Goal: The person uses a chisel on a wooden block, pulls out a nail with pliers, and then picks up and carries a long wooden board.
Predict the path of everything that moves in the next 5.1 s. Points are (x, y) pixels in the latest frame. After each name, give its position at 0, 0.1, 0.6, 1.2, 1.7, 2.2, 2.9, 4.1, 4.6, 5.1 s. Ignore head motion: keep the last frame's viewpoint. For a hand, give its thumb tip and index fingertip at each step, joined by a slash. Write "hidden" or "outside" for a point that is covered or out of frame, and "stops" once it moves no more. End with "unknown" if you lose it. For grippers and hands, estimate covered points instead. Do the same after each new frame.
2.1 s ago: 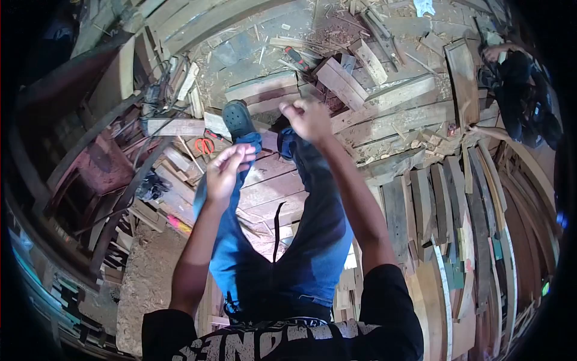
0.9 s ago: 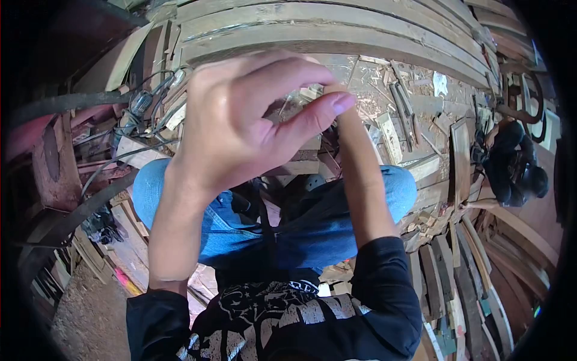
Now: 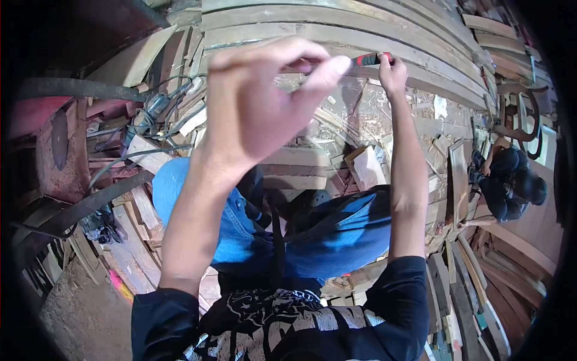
chisel with red and black handle: (355, 62) (345, 64) (369, 75) (411, 99) (387, 126) (395, 135) (409, 149) (393, 229) (385, 207) (383, 207)
left hand: (338, 72)/(329, 60) (322, 53)/(312, 45) (349, 75)/(331, 65) (350, 91)/(337, 82) (363, 107)/(356, 96) (390, 132)/(384, 120) (386, 137)/(378, 127) (400, 143)/(396, 136) (373, 143)/(368, 133) (351, 127)/(349, 117)
right hand: (379, 56)/(384, 63) (384, 52)/(389, 60) (412, 78)/(405, 82) (403, 87)/(410, 97) (380, 112)/(389, 113) (375, 122)/(377, 127) (390, 129)/(388, 135) (363, 235)/(358, 240) (352, 216)/(359, 220) (353, 211)/(352, 213)

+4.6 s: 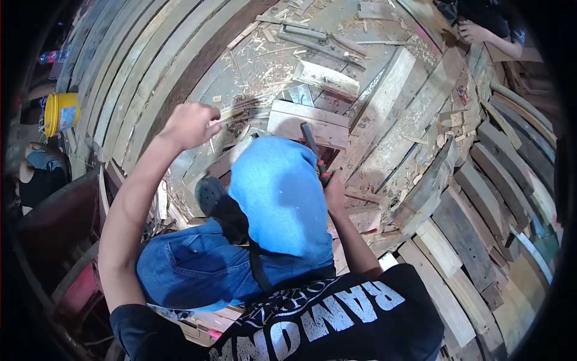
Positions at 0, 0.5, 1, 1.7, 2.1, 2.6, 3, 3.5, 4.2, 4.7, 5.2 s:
chisel with red and black handle: (316, 155) (315, 155) (322, 145) (336, 154) (344, 159) (357, 104) (191, 60) (186, 70) (274, 55) (340, 177) (342, 158)
left hand: (219, 126)/(210, 121) (209, 125)/(203, 118) (199, 141)/(190, 135) (206, 150)/(198, 142) (206, 149)/(200, 142) (235, 120)/(242, 99) (83, 121)/(118, 43) (86, 123)/(116, 59) (95, 87)/(128, 73) (132, 86)/(168, 83) (135, 88)/(173, 86)
right hand: (316, 178)/(330, 174) (312, 173)/(319, 173) (316, 160)/(309, 164) (338, 173)/(324, 178) (346, 177)/(333, 185) (372, 148)/(334, 174) (203, 113)/(208, 97) (200, 125)/(204, 106) (284, 104)/(298, 74) (337, 194)/(343, 186) (338, 173)/(344, 163)

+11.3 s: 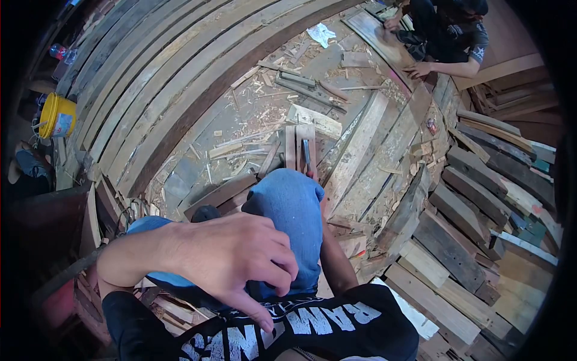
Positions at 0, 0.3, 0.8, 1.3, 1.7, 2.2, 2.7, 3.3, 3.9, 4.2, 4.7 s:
chisel with red and black handle: (307, 161) (305, 164) (305, 162) (308, 163) (304, 150) (228, 104) (192, 78) (192, 75) (199, 83) stops
left hand: (266, 325)/(272, 290) (265, 320)/(274, 286) (261, 310)/(269, 277) (258, 301)/(265, 266) (258, 289)/(263, 253) (254, 260)/(251, 228) (205, 229)/(205, 211) (130, 232)/(148, 200) unknown
right hand: (304, 177)/(312, 168) (304, 189)/(310, 180) (303, 179)/(308, 172) (306, 180)/(310, 171) (302, 163)/(308, 156) (235, 121)/(237, 112) (200, 97)/(199, 80) (195, 88)/(201, 74) (307, 180)/(297, 159) (306, 208)/(309, 184) (323, 195)/(331, 173)

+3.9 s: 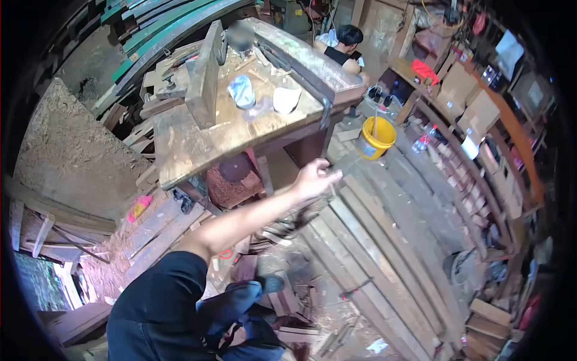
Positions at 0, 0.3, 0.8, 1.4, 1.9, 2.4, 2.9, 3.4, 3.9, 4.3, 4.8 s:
long pliers with black and orange handles: (281, 63) (281, 63) (281, 63) (281, 63) (281, 63) (281, 63) (271, 53) (273, 34) (339, 139) (297, 310) (304, 333)
left hand: (340, 176)/(326, 168) (338, 125)/(327, 133) (298, 115)/(288, 123) (213, 149)/(196, 148) (219, 159)/(201, 157) (218, 151)/(198, 152) (217, 154)/(199, 153) (218, 156)/(201, 153) (220, 155)/(200, 153) (223, 158)/(209, 159) (323, 335)/(330, 326)
right hand: (292, 342)/(302, 338) (292, 352)/(297, 351) outside (310, 202)/(309, 202) (263, 60)/(273, 60) (272, 62)/(280, 61) (263, 51)/(272, 53) (265, 34)/(269, 42) (342, 130)/(322, 144) (294, 338)/(289, 340) (300, 354)/(297, 355)

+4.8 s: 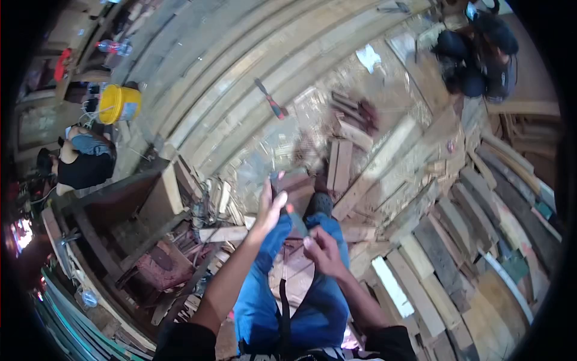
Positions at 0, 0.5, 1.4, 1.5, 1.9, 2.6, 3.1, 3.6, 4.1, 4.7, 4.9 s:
short wooden block: (339, 165) (339, 165) (338, 157) (340, 157) (337, 157) (310, 156) stops
long pliers with black and orange handles: (291, 211) (333, 158) (372, 185) (373, 184) (372, 176) (340, 178) (341, 179) stops
left hand: (285, 195)/(278, 176) (341, 155)/(339, 162) (349, 162)/(329, 149) (342, 155)/(332, 146) (339, 169)/(334, 143) (317, 162)/(302, 145) (311, 156)/(306, 146) (315, 160)/(306, 148) stops
right hand: (308, 240)/(311, 243) (332, 188)/(337, 187) (369, 204)/(368, 196) (370, 204)/(369, 196) (372, 199)/(370, 192) (346, 200)/(349, 196) (350, 200)/(352, 195) (351, 201)/(354, 194) stops

